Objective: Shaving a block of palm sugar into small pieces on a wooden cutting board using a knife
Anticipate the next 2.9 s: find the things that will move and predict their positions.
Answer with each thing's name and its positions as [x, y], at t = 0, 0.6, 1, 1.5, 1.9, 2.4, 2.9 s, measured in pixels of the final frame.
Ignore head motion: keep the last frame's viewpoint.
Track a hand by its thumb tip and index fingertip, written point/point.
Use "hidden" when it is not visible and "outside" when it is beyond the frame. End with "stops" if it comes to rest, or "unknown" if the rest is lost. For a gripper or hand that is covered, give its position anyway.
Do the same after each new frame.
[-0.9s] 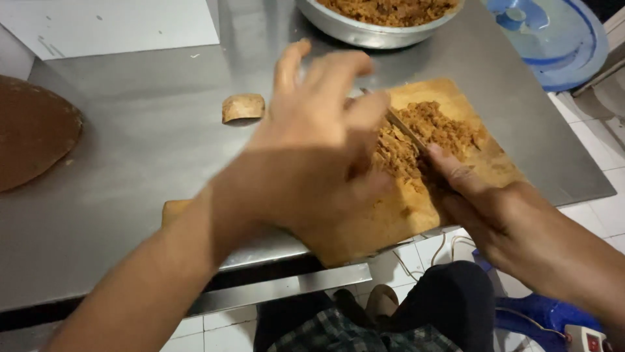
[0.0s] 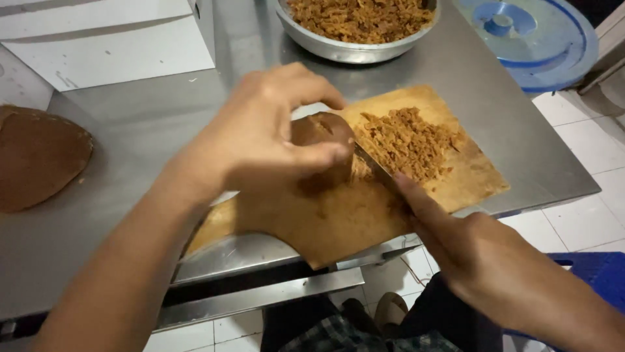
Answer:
rounded brown palm sugar block: [320, 149] [301, 153] [300, 142] [293, 136] [291, 138] [349, 157] [361, 160]
kitchen knife with dark handle: [383, 174] [361, 178] [361, 182] [368, 166] [359, 176] [391, 178] [395, 140]
left hand: [341, 153]/[343, 112] [295, 181]/[321, 134] [302, 173]/[318, 109] [293, 163]/[301, 96] [295, 165]/[301, 99] [366, 185]/[363, 122] [374, 170]/[357, 113]
right hand: [423, 237]/[395, 170] [391, 231]/[368, 167] [390, 227]/[362, 170] [405, 220]/[376, 159] [394, 221]/[368, 165] [406, 206]/[382, 160] [427, 203]/[395, 137]

